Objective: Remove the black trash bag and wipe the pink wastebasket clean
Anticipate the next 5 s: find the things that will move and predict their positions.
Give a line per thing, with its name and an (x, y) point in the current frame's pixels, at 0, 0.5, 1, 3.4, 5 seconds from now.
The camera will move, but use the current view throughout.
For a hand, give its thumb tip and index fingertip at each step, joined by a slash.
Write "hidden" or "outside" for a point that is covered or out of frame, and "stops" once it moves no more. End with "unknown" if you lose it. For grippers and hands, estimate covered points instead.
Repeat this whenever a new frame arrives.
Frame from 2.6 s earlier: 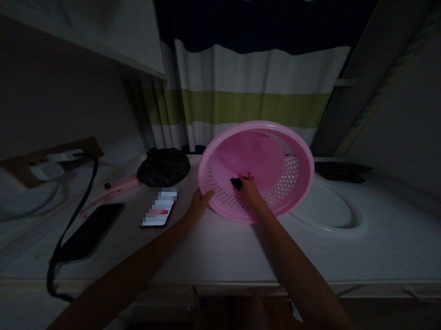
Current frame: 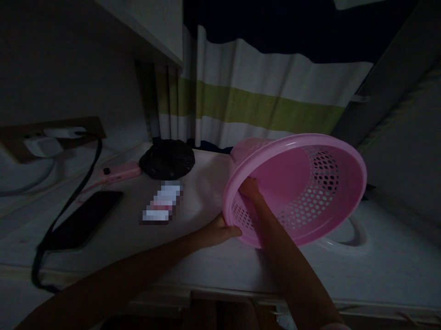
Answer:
left hand: (241, 234)/(247, 216) (242, 235)/(247, 216) (245, 237)/(248, 221) (243, 240)/(249, 227) unknown
right hand: (237, 182)/(237, 181) (240, 197)/(231, 192) (240, 190)/(233, 181) (242, 187)/(238, 185) (244, 191)/(243, 190)

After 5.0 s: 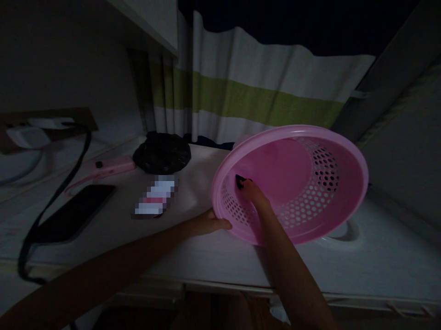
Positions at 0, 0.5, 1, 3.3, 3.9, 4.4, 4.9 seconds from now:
pink plastic wastebasket: hidden hidden (283, 182) (279, 177) (278, 176) (273, 175) (266, 170)
small black wiping cloth: (240, 182) (239, 179) (232, 187) (249, 196) hidden hidden (233, 178)
right hand: (240, 186)/(239, 185) (235, 179)/(231, 175) (236, 195)/(226, 183) (242, 189)/(239, 185) (238, 181)/(241, 181) (235, 180)/(237, 180) (236, 178)/(237, 177)

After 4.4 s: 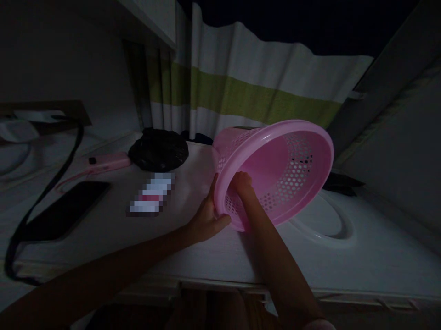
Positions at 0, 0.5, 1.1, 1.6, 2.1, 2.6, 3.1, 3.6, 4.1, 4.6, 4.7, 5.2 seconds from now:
pink plastic wastebasket: (271, 173) (265, 169) (268, 167) (264, 168) (265, 169) (272, 171) (271, 172) (269, 174) (271, 177) (276, 178) stops
small black wiping cloth: hidden (231, 177) (228, 169) (227, 183) (224, 176) (227, 171) (231, 180) (225, 182) (222, 173) (227, 169) (232, 171) (236, 191)
left hand: (230, 215)/(227, 181) (220, 204)/(222, 187) (220, 202)/(222, 188) (218, 203)/(222, 193) (221, 206)/(223, 191) (224, 212)/(225, 197) (221, 208)/(225, 196) (219, 207)/(222, 198) (220, 210)/(222, 200) (226, 214)/(228, 201) (227, 213)/(229, 200) (225, 210)/(228, 196)
right hand: (233, 178)/(234, 178) (234, 176)/(235, 175) (226, 172)/(225, 167) (229, 187)/(221, 178) (226, 182)/(221, 173) (224, 173)/(224, 170) (232, 184)/(228, 177) (230, 188)/(221, 178) (225, 175)/(218, 169) (228, 174)/(224, 165) (230, 175)/(230, 171) (228, 185)/(227, 182)

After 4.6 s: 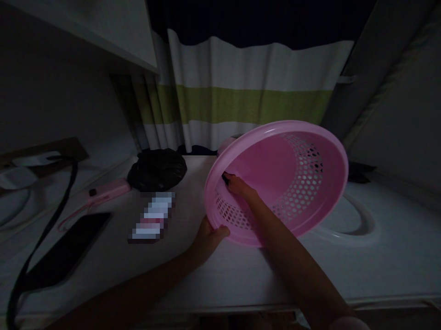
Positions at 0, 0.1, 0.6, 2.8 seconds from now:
small black wiping cloth: (227, 178) (232, 178) (238, 199) (242, 181)
right hand: (228, 183)/(223, 174) (231, 183)/(230, 179) (229, 194)/(228, 191) (230, 184)/(232, 184)

